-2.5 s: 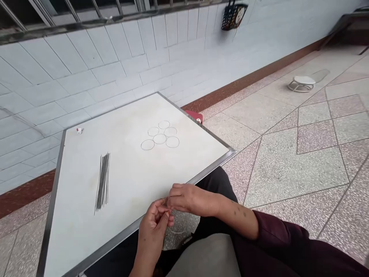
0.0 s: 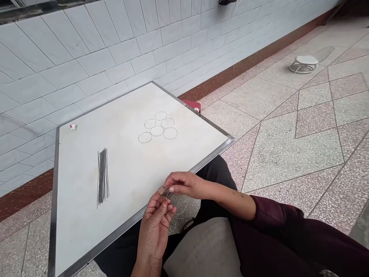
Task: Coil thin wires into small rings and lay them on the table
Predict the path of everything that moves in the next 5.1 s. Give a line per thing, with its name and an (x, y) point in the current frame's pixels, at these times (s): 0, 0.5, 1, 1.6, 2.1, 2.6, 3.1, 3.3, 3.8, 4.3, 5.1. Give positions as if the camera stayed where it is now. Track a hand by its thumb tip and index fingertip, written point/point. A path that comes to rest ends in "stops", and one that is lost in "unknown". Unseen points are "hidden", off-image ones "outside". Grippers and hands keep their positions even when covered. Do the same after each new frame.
thin wire ring: (176, 202) (168, 200) (166, 198) (169, 175) (159, 147) (158, 147) (157, 151) (154, 149) (151, 151) stops
left hand: (167, 201)/(162, 191) (156, 202)/(146, 190) (153, 199)/(146, 191) (159, 170)/(156, 166) (140, 185)/(138, 182) (138, 191)/(140, 188) (144, 162)/(142, 158) (147, 148)/(144, 145) stops
right hand: (169, 191)/(166, 190) (170, 180)/(170, 187) (166, 185)/(167, 187) (172, 166)/(171, 167) (164, 144)/(165, 142) (156, 145)/(153, 142) (154, 144)/(154, 147) (153, 144)/(151, 146) (149, 144)/(150, 146) (147, 144)/(149, 147) (149, 149)/(149, 148)

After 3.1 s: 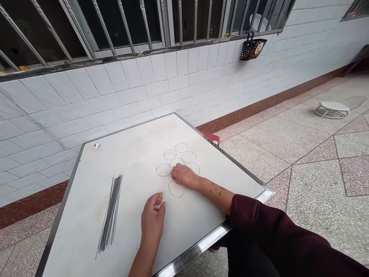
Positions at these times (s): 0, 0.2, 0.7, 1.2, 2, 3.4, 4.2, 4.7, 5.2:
left hand: (165, 203)/(162, 196) (168, 184)/(166, 179) (166, 181)/(164, 177) (166, 183)/(165, 178) (167, 181)/(166, 177) (170, 182)/(168, 176) (171, 185)/(170, 177) (171, 185)/(171, 177) (169, 182)/(165, 174)
right hand: (175, 177)/(174, 181) (173, 179)/(172, 180) (170, 178)/(171, 181) (170, 180)/(171, 183) (171, 185)/(170, 184) (173, 184)/(171, 187) (173, 184)/(172, 187) (172, 183)/(171, 183) (175, 171)/(173, 175)

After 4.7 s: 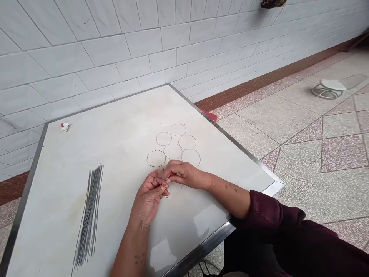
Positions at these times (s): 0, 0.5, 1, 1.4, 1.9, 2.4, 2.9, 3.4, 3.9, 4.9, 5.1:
thin wire ring: (172, 188) (171, 177) (171, 175) (160, 174) (158, 170) (156, 171) (159, 171) (167, 181) (168, 182) (171, 188) (172, 189)
left hand: (165, 183)/(164, 171) (163, 180)/(157, 168) (164, 182)/(157, 172) (154, 180)/(147, 172) (154, 180)/(147, 173) (152, 180)/(146, 173) (152, 181)/(145, 173) (162, 183)/(159, 173) (164, 184)/(160, 175) (164, 184)/(160, 173) (165, 184)/(161, 171)
right hand: (167, 181)/(165, 181) (171, 166)/(168, 170) (172, 162)/(168, 166) (168, 185)/(163, 172) (167, 174)/(168, 167) (167, 175)/(167, 168) (166, 182)/(163, 162) (165, 202)/(156, 169) (165, 200)/(155, 175) (167, 177)/(165, 176) (166, 182)/(165, 181)

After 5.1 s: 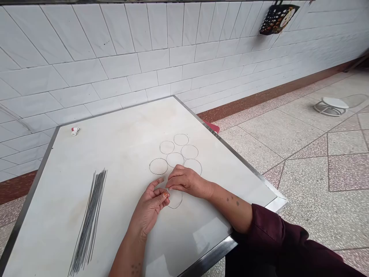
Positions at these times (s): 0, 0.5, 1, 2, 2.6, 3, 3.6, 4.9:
thin wire ring: (174, 198) (175, 199) (175, 200) (177, 204) (176, 198) (177, 201) (175, 182) (175, 180)
left hand: (167, 192)/(163, 179) (167, 191)/(162, 177) (168, 191)/(163, 176) (169, 192)/(166, 177) (168, 191)/(166, 178) (168, 190)/(165, 177) (164, 186)/(160, 178) (155, 184)/(152, 176)
right hand: (169, 190)/(167, 189) (169, 191)/(165, 192) (170, 191)/(165, 192) (171, 197)/(167, 194) (171, 190)/(171, 191) (170, 189)/(172, 192) (178, 172)/(175, 174) (175, 201)/(172, 184)

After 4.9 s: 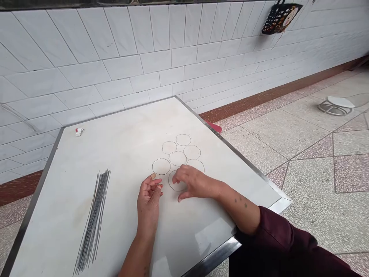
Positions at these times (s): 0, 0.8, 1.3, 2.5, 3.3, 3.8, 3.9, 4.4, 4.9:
left hand: (159, 184)/(155, 176) (139, 257)/(137, 238) outside/(97, 272) outside/(90, 262) (174, 180)/(177, 170) (175, 180)/(180, 170) (178, 181)/(181, 169) (179, 181)/(180, 165) (181, 181)/(180, 165)
right hand: (178, 201)/(175, 184) (177, 191)/(178, 191) (198, 236)/(193, 236) (195, 196)/(189, 183) (180, 187)/(180, 169) (179, 191)/(180, 169) (179, 192)/(181, 168) (180, 191)/(182, 168) (181, 189)/(184, 169)

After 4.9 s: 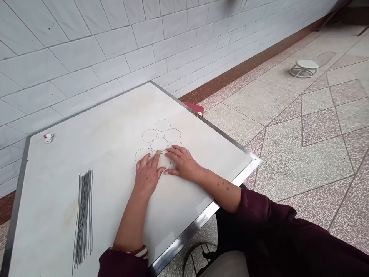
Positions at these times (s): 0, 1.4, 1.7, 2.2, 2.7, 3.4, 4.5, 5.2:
bundle of straight thin wires: (84, 218) (84, 218) (84, 218) (84, 218) (84, 218) (84, 218) (85, 207) (79, 210)
left hand: (163, 167)/(160, 152) (162, 166)/(159, 152) (162, 166)/(159, 152) (162, 166)/(159, 152) (161, 166)/(159, 152) (148, 164)/(146, 150) (84, 243)/(77, 228) (77, 256)/(69, 237)
right hand: (165, 174)/(165, 155) (164, 168)/(164, 157) (165, 163)/(163, 155) (167, 168)/(165, 156) (167, 168)/(165, 156) (168, 167)/(166, 155) (179, 208)/(170, 211) (180, 205)/(171, 207)

